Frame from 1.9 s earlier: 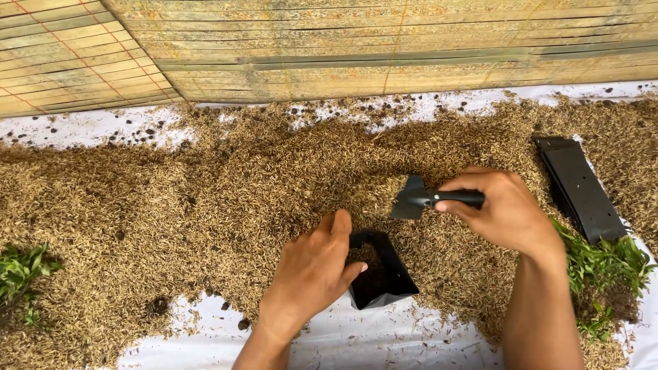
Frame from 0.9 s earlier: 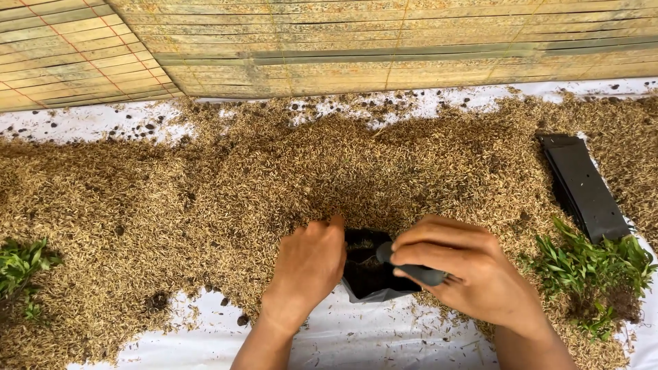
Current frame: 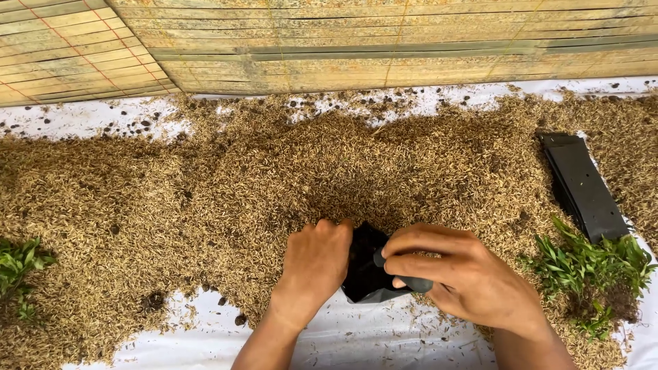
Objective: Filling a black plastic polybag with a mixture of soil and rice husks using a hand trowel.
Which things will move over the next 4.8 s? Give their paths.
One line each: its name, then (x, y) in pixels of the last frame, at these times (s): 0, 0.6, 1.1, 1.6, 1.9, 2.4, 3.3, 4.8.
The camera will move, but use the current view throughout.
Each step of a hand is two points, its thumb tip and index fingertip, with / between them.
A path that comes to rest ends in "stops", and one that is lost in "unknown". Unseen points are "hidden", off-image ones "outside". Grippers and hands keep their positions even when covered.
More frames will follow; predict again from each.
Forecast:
black hand trowel: (385, 261) (374, 255) (376, 255) (372, 259) (372, 258) (365, 257) (381, 261) (451, 195)
left hand: (332, 241)/(336, 237) (354, 225)/(356, 235) (346, 233)/(356, 229) (355, 234)/(364, 226) (353, 234)/(363, 230) (354, 240)/(362, 246) (344, 244)/(339, 240) (338, 267)/(334, 253)
right hand: (420, 273)/(383, 272) (404, 270)/(372, 265) (397, 264)/(373, 261) (392, 266)/(371, 263) (395, 265)/(372, 262) (382, 264)/(360, 263) (413, 270)/(380, 261) (469, 199)/(474, 184)

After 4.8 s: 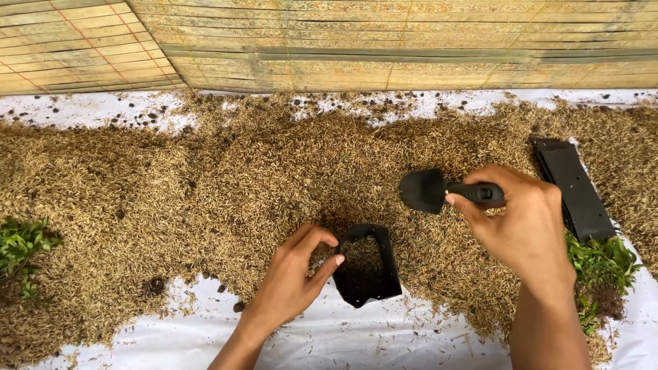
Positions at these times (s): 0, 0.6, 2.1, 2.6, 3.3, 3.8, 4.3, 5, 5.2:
black hand trowel: (446, 191) (413, 194) (431, 245) (386, 260) (431, 187) (393, 194) (383, 194) (368, 189) (399, 198)
left hand: (338, 258)/(334, 245) (333, 247)/(333, 249) (355, 301)/(353, 296) (332, 231)/(355, 224) (329, 230)/(352, 228) (326, 228)/(347, 226) (326, 228)/(347, 226) (323, 229)/(347, 230) (318, 231)/(351, 230)
right hand: (463, 195)/(468, 181) (435, 197)/(433, 187) (452, 251)/(451, 249) (407, 267)/(397, 266) (456, 190)/(453, 179) (416, 197)/(412, 188) (403, 196)/(397, 189) (383, 197)/(375, 189) (419, 206)/(411, 193)

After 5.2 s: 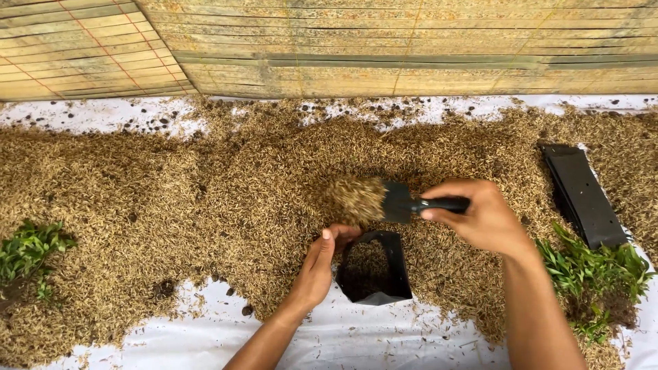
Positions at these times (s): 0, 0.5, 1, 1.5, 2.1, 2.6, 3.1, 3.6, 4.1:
black hand trowel: (407, 203) (438, 248) (397, 263) (395, 253) (392, 261) (379, 258) (386, 256) (380, 264) (383, 261)
left hand: (326, 235)/(359, 235) (342, 234)/(369, 235) (363, 240)/(374, 236) (366, 235)/(375, 238) (363, 239)/(378, 236) (370, 235)/(364, 257) (375, 235)/(378, 249) (364, 239)/(371, 251) (376, 301)/(353, 290)
right hand: (427, 212)/(419, 198) (466, 246)/(465, 239) (404, 280)/(399, 262) (410, 272)/(397, 256) (420, 276)/(397, 260) (402, 262)/(371, 253) (412, 260)/(378, 252) (393, 269)/(372, 261) (401, 264)/(378, 260)

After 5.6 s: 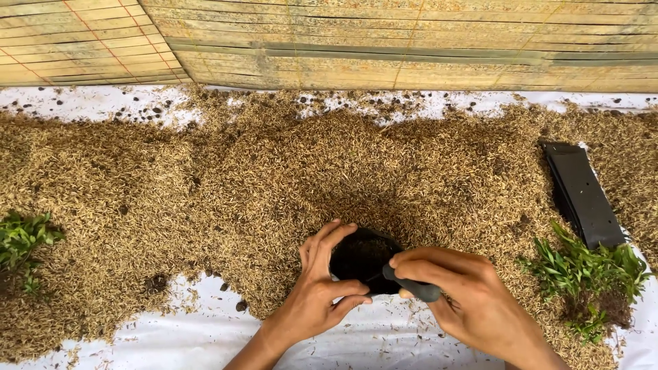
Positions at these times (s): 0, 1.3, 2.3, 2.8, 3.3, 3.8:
black hand trowel: (393, 274) (373, 253) (399, 251) (395, 255) (451, 231) (428, 196)
left hand: (372, 299)/(367, 296) (329, 272)/(340, 229) (330, 276)/(344, 230) (335, 283)/(345, 234) (330, 288)/(341, 236) (335, 286)/(346, 236)
right hand: (428, 295)/(396, 274) (374, 252)/(382, 247) (401, 254)/(404, 248) (400, 265)/(401, 256) (467, 236)/(483, 219) (453, 195)/(447, 187)

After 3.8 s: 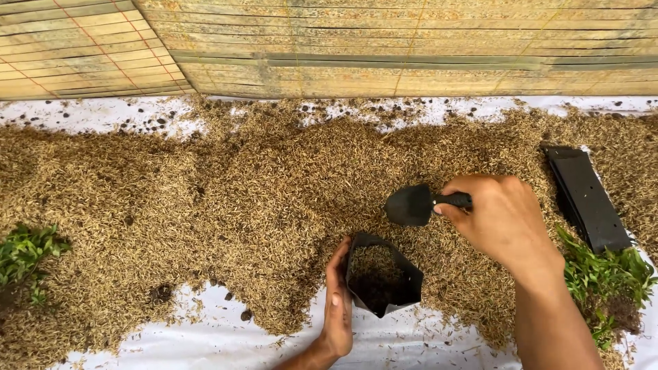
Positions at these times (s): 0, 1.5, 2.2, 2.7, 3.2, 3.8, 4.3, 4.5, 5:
black hand trowel: (430, 203) (455, 230) (414, 256) (404, 272) (386, 266) (376, 250) (374, 244) (377, 246) (396, 269)
left hand: (339, 295)/(349, 245) (350, 306)/(344, 244) (345, 302)/(346, 241) stops
right hand: (454, 203)/(448, 194) (479, 238)/(473, 221) (432, 270)/(422, 252) (437, 290)/(417, 288) (411, 275)/(396, 275) (406, 263)/(391, 261) (414, 260)/(383, 251) (427, 265)/(393, 258) (434, 285)/(410, 278)

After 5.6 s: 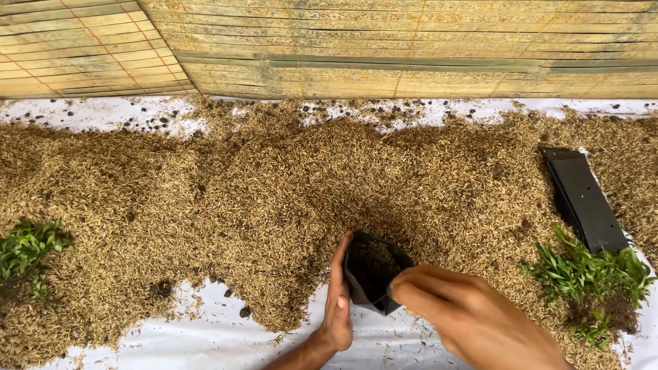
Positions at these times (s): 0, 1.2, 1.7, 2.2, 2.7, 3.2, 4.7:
black hand trowel: (391, 293) (379, 260) (391, 257) (398, 254) (393, 246) (392, 260) (371, 251)
left hand: (345, 296)/(350, 239) (344, 299)/(348, 241) (343, 297)/(349, 241) (345, 298)/(349, 241) (346, 299)/(349, 241) (346, 298)/(349, 240) (395, 330)/(340, 243)
right hand: (435, 304)/(401, 300) (389, 264)/(391, 252) (402, 256)/(406, 246) (417, 260)/(418, 257) (424, 269)/(406, 256) (405, 275)/(407, 261) (414, 278)/(387, 277)

